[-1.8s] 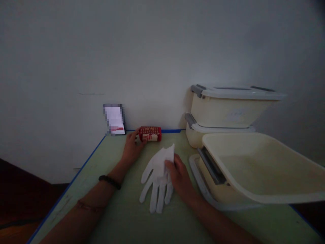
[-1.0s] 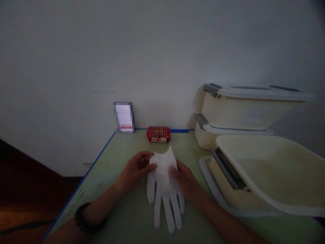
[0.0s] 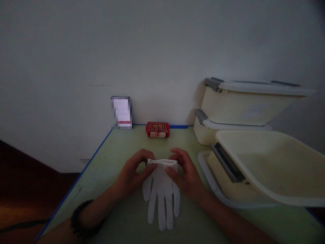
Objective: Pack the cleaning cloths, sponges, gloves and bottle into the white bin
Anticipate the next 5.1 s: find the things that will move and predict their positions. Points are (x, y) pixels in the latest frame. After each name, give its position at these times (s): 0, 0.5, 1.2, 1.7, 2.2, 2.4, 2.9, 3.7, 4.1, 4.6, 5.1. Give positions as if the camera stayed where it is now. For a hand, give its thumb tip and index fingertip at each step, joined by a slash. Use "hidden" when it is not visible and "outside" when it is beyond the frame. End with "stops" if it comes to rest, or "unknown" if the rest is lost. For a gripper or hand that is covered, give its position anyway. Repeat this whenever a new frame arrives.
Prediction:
white cotton glove: (162, 188) (163, 191) (161, 191) (162, 197) (160, 194) (162, 195) (161, 194) (155, 180) (154, 174) (155, 171) (156, 167)
left hand: (154, 165)/(155, 162) (153, 167)/(157, 164) (152, 170)/(158, 169) (153, 170)/(158, 168) (145, 170)/(140, 170) (149, 164)/(144, 168) (158, 173)/(154, 150) (148, 168)/(155, 165) (148, 171)/(152, 162) (141, 203)/(151, 160) (147, 167)/(152, 160)
right hand: (168, 169)/(171, 154) (172, 171)/(169, 169) (173, 170)/(167, 167) (170, 177)/(169, 174) (185, 161)/(186, 169) (175, 165)/(181, 166) (170, 165)/(173, 169) (172, 165)/(168, 155) (165, 178)/(163, 161) (167, 174)/(166, 158) (159, 187)/(151, 181)

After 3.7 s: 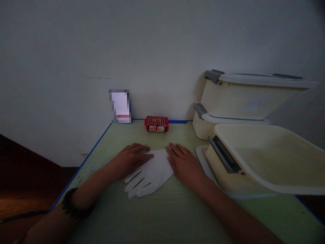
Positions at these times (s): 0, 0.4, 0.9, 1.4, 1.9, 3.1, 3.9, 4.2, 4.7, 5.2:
white cotton glove: (153, 172) (153, 166) (153, 163) (154, 160) (155, 164) (153, 174) (156, 192) (158, 195) (162, 185) (157, 171)
left hand: (146, 161)/(154, 157) (146, 163)/(150, 155) (139, 193)/(149, 152) (146, 159)/(150, 153) (148, 160)/(150, 151) (150, 168)/(156, 151) (150, 169)/(153, 156) (152, 174)/(154, 152) (152, 160)/(152, 158) (153, 163)/(151, 152)
right hand: (170, 158)/(167, 148) (163, 170)/(161, 154) (165, 166)/(164, 151) (156, 178)/(149, 172) (161, 174)/(164, 153) (161, 184)/(165, 154) (165, 160)/(165, 148) (163, 165)/(163, 162) (167, 158)/(168, 156) (163, 164)/(164, 162)

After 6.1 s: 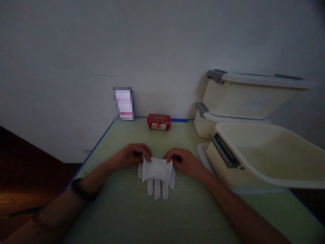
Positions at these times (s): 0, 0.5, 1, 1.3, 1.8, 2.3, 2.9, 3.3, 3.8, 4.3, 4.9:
white cotton glove: (157, 175) (158, 162) (160, 170) (164, 173) (163, 178) (159, 173) (160, 165) (161, 165) (159, 167) stops
left hand: (149, 159)/(150, 163) (150, 152)/(148, 154) (151, 155)/(147, 147) (154, 164)/(157, 162) (151, 160)/(158, 155) (152, 157)/(152, 155) (144, 160)/(148, 160) (144, 163)/(149, 166) (144, 160)/(144, 167) (142, 165)/(145, 172) (147, 166)/(148, 165)
right hand: (172, 162)/(167, 164) (169, 155)/(167, 157) (169, 157)/(170, 145) (174, 155)/(174, 142) (166, 169)/(169, 161) (169, 162)/(170, 157) (178, 160)/(164, 160) (180, 162)/(167, 158) (176, 166)/(165, 172) (169, 172)/(171, 174) (166, 167)/(164, 164)

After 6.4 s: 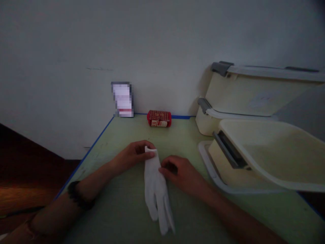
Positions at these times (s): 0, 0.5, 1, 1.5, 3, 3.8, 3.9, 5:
white cotton glove: (156, 186) (151, 193) (152, 197) (155, 192) (163, 172) (154, 173) (153, 173) (162, 178)
left hand: (156, 154)/(154, 152) (157, 155)/(154, 153) (161, 162)/(159, 157) (160, 164)/(158, 152) (157, 159)/(157, 157) (152, 158)/(153, 158) (152, 158)/(153, 157) (157, 159)/(158, 158)
right hand: (160, 169)/(161, 170) (158, 171)/(159, 171) (161, 163)/(160, 165) (164, 158)/(162, 158) (171, 160)/(162, 165) (165, 165)/(159, 162) (165, 166)/(158, 163) (170, 152)/(173, 145)

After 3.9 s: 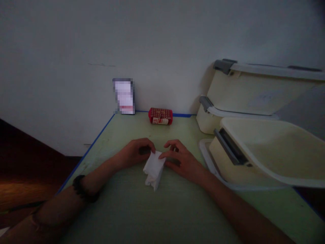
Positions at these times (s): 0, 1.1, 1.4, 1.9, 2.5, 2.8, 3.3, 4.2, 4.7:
white cotton glove: (154, 169) (163, 174) (160, 169) (160, 179) (161, 176) stops
left hand: (153, 154)/(155, 154) (159, 155)/(159, 154) (153, 149)/(154, 147) (154, 157)/(158, 151) (155, 156)/(158, 150) (154, 154)/(156, 148) (151, 147)/(158, 139) (152, 155)/(153, 142) (154, 152)/(151, 150)
right hand: (166, 163)/(160, 160) (171, 148)/(174, 142) (169, 154)/(166, 146) (161, 175)/(162, 166) (160, 177)/(163, 177) (163, 179)/(162, 178) (163, 178)/(159, 175) (164, 159)/(163, 150) (162, 165)/(157, 159)

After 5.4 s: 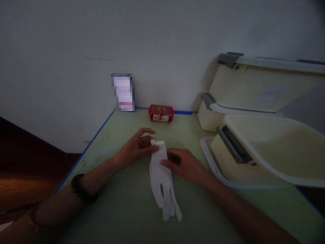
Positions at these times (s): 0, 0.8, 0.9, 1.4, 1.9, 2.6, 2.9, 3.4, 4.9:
white cotton glove: (161, 176) (162, 180) (161, 180) (160, 179) (159, 181) (157, 179) (157, 181) (163, 162) outside
left hand: (157, 149)/(155, 136) (156, 163)/(157, 162) (155, 162)/(157, 165) (155, 165)/(156, 161) (152, 167)/(154, 172) (150, 194)/(154, 165) (150, 180)/(153, 163) (156, 149)/(153, 151) (229, 116)/(220, 117)
right hand: (162, 162)/(161, 158) (169, 164)/(164, 163) (169, 165)/(163, 162) (167, 165)/(164, 163) (169, 166)/(162, 172) (162, 195)/(163, 162) (160, 178)/(162, 165) (161, 159)/(162, 156) outside

